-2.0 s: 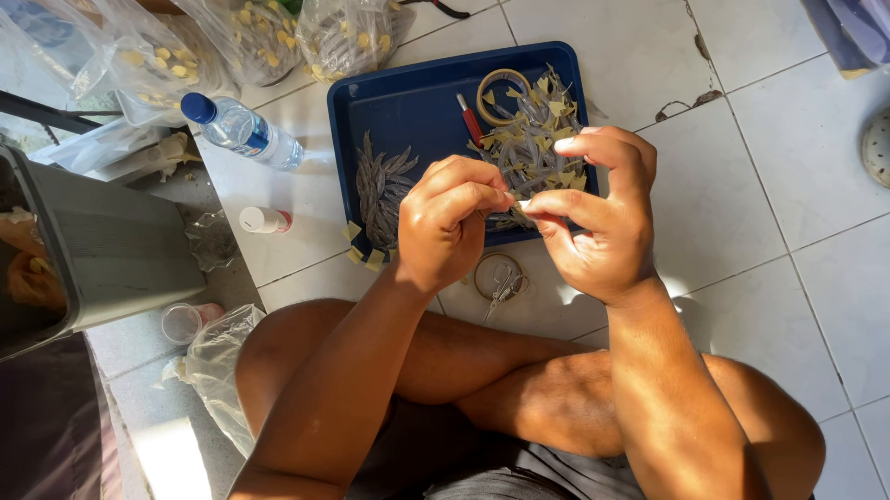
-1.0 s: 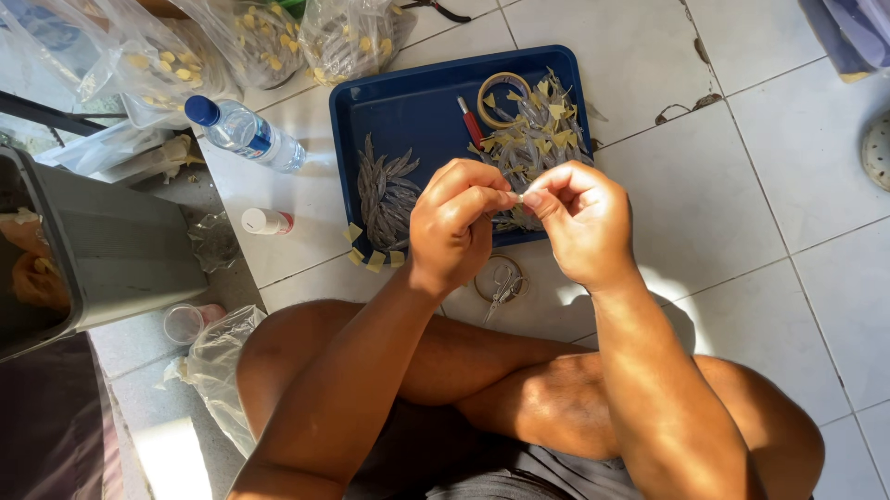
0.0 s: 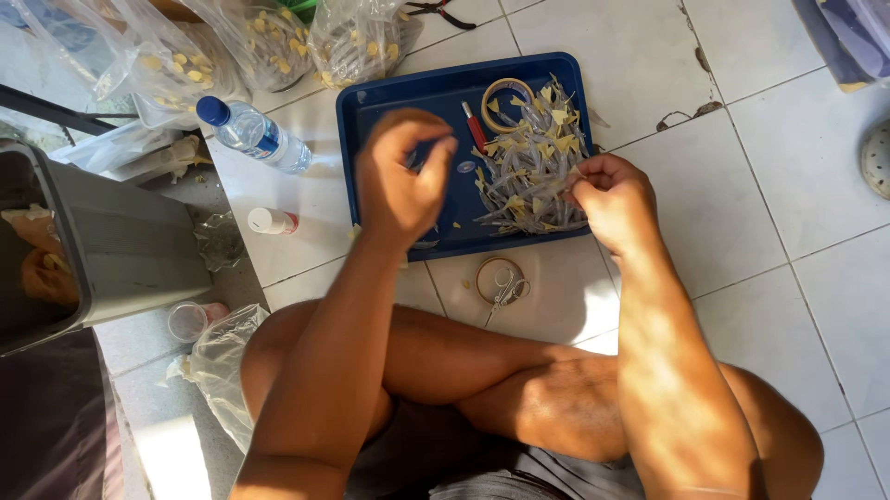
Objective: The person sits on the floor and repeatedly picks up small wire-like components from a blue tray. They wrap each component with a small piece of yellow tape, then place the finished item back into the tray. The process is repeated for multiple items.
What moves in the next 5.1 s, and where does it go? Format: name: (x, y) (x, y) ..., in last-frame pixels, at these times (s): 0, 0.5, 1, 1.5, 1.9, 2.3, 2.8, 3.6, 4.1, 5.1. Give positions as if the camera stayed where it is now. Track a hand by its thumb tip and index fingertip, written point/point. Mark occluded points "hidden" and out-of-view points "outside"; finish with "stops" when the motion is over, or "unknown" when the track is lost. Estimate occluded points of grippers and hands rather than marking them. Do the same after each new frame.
small gray translucent lure: hidden hidden hidden hidden hidden hidden hidden (454, 195) (484, 186) (487, 196)
small yellow tape piece: (403, 261) (403, 261) (403, 261) (418, 263) (429, 264) (440, 265) (485, 228) (506, 203) (531, 187) (523, 192)
left hand: (450, 136)/(446, 134) (420, 142)/(414, 134) (382, 144)/(381, 136) (401, 256)/(398, 247) (393, 253)/(399, 254) (441, 266)/(438, 258) (417, 215)/(425, 206) (441, 188)/(452, 188) (498, 185)/(486, 171) (507, 190)/(498, 186)
right hand: (577, 180)/(574, 176) (579, 181)/(582, 173) (576, 190)/(573, 177) (534, 194)/(526, 184) (481, 259)/(475, 247) (461, 256)/(455, 241) (487, 223)/(486, 214) (505, 194)/(505, 184) (532, 178)/(539, 170) (524, 182)/(535, 173)

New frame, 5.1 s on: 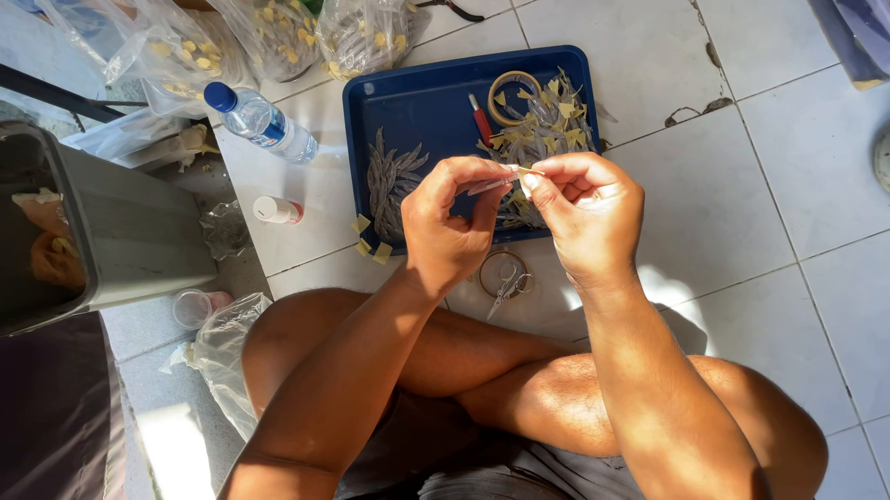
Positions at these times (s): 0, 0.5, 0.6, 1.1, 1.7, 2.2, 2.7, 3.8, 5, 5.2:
small gray translucent lure: (489, 183) (493, 188) (493, 188) (495, 194) (506, 188) (508, 193) (504, 190) (515, 194) stops
small yellow tape piece: (526, 178) (525, 178) (525, 179) (525, 177) (536, 180) (536, 194) (530, 178) (534, 173) stops
left hand: (509, 177)/(501, 173) (512, 177)/(505, 180) (512, 178)/(505, 181) (513, 180)/(506, 189) (513, 188)/(506, 159) (517, 193)/(511, 180) (514, 188)/(510, 184) (517, 196)/(515, 207) stops
right hand: (528, 171)/(539, 163) (528, 172)/(539, 164) (529, 171)/(539, 164) (526, 172)/(537, 165) (526, 180)/(545, 163) (537, 172)/(552, 167) (542, 183)/(538, 193) (548, 185)/(556, 185) (551, 195)/(558, 195) (551, 193)/(557, 193)

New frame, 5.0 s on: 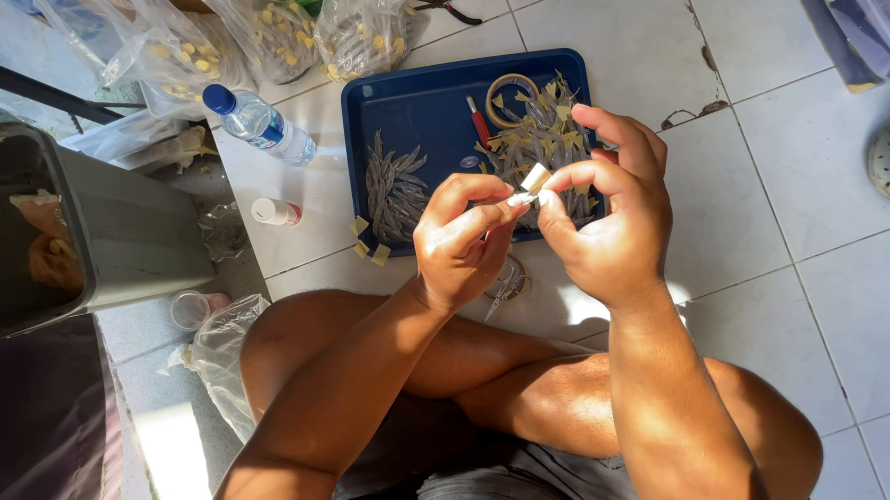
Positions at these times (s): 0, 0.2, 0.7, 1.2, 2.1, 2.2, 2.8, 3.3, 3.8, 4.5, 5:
small gray translucent lure: (517, 200) (517, 199) (516, 203) (498, 180) (508, 188) (512, 191) (522, 205) (514, 201) (510, 203) stops
small yellow tape piece: (535, 179) (535, 178) (535, 184) (515, 160) (528, 173) (533, 177) (540, 205) (532, 201) (528, 204) (523, 207) (520, 208)
left hand: (519, 200)/(519, 210) (519, 197)/(519, 208) (517, 198)/(516, 215) (502, 179)/(497, 186) (512, 187)/(510, 194) (515, 189)/(512, 196) (503, 196)/(521, 208) (487, 191)/(513, 203) (480, 188)/(509, 200) (481, 188)/(505, 198) (490, 187)/(502, 199)
right hand: (549, 196)/(555, 196) (548, 194)/(554, 194) (551, 189)/(549, 194) (536, 177)/(538, 168) (532, 187)/(534, 181) (532, 193)/(532, 182) (547, 196)/(545, 196) (545, 189)/(536, 205) (549, 187)/(529, 209) (545, 183)/(525, 210) (537, 179)/(526, 210)

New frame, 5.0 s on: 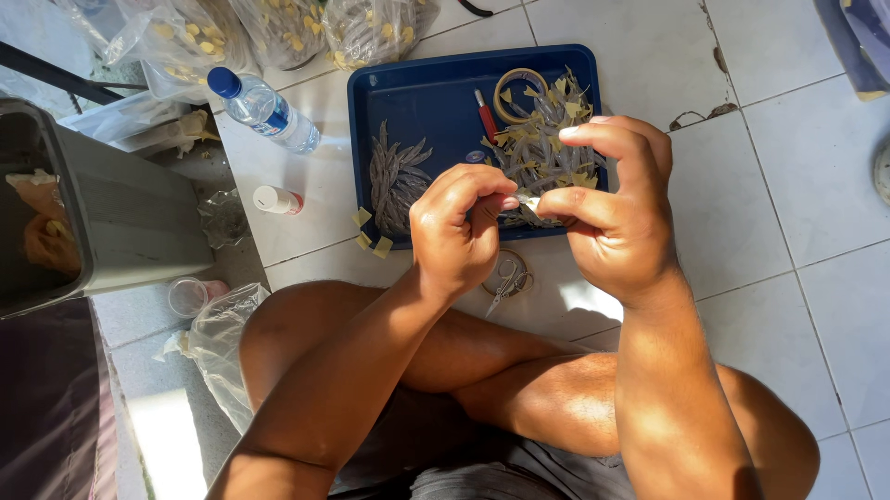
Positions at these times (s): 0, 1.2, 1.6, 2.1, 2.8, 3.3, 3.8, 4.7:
small gray translucent lure: (515, 199) (516, 206) (516, 192) (512, 176) (568, 193) hidden hidden hidden
small yellow tape piece: (531, 204) (543, 202) (536, 193) (532, 162) (584, 175) hidden hidden hidden
left hand: (501, 182)/(513, 195) (515, 193)/(519, 211) (515, 185)/(515, 194) (515, 177)/(508, 184) (405, 114)/(399, 98) (405, 162)/(408, 150) (395, 172)/(390, 181) (406, 140)/(416, 140)
right hand: (549, 175)/(537, 206) (532, 204)/(537, 200) (554, 179)/(545, 182) (525, 188)/(520, 170) (576, 189)/(576, 192) (455, 243)/(451, 231) (386, 247)/(388, 240) (395, 237)/(390, 233)

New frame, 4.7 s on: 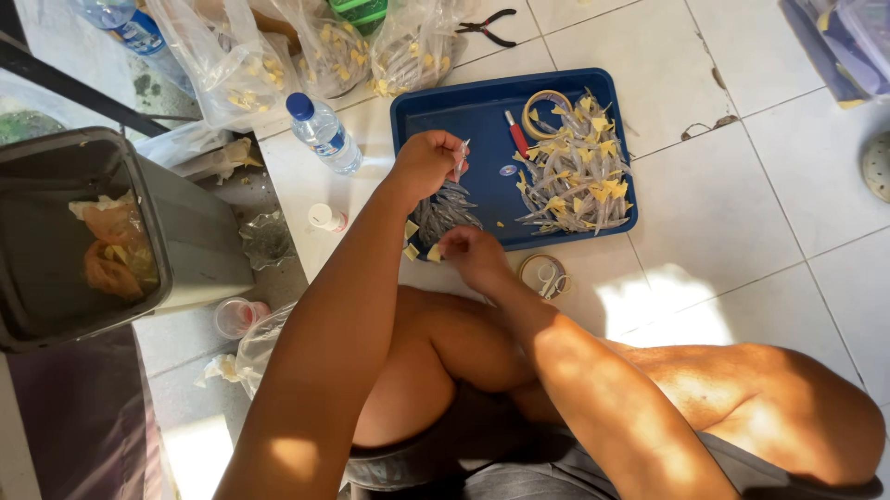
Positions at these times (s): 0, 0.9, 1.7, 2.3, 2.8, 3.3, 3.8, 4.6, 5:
small gray translucent lure: (460, 157) (570, 212) (558, 202) (550, 181) (548, 183) (549, 184) (549, 193) (571, 194) (586, 196)
small yellow tape piece: (435, 253) (626, 245) (607, 202) (594, 185) (590, 185) (589, 183) (589, 178) (614, 193) (623, 184)
left hand: (457, 154)/(466, 154) (582, 215)/(593, 206) (565, 197)/(578, 187) (562, 183)/(570, 170) (563, 183)/(569, 167) (562, 183)/(568, 169) (565, 189)/(571, 181) (577, 196)/(579, 179) (583, 197)/(590, 190)
right hand: (445, 246)/(439, 243) (622, 238)/(642, 227) (610, 196)/(635, 184) (592, 176)/(617, 170) (587, 175)/(611, 171) (586, 173)/(611, 171) (582, 178)/(608, 173) (592, 190)/(616, 190) (610, 200)/(610, 206)

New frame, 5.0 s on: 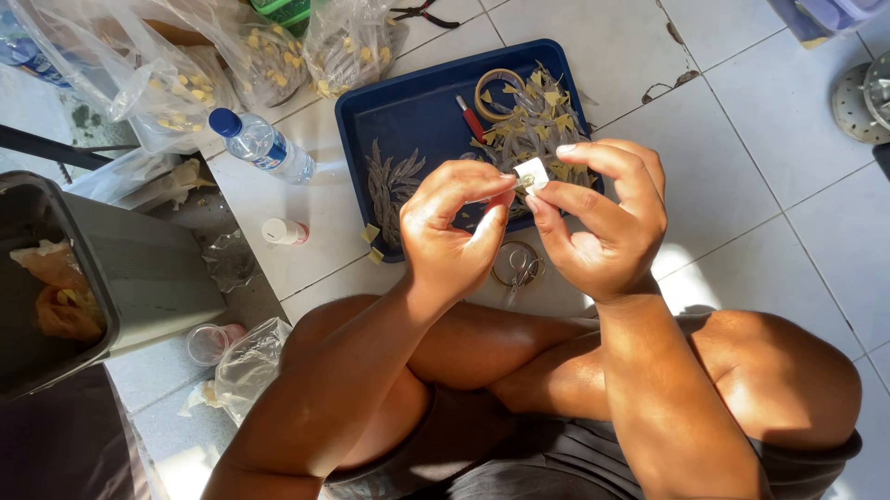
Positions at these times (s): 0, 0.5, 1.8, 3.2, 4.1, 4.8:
small yellow tape piece: (531, 174) (536, 168) (538, 168) (531, 200) (531, 181) (521, 163)
left hand: (511, 187)/(514, 180) (517, 191)/(521, 193) (519, 188)/(519, 197) (475, 183)/(511, 201) (498, 174)/(510, 199) (504, 173)/(512, 179)
right hand: (537, 187)/(539, 193) (548, 176)/(552, 182) (582, 157)/(582, 144) (540, 181)/(533, 200) (519, 186)/(522, 183) (528, 155)/(529, 148)

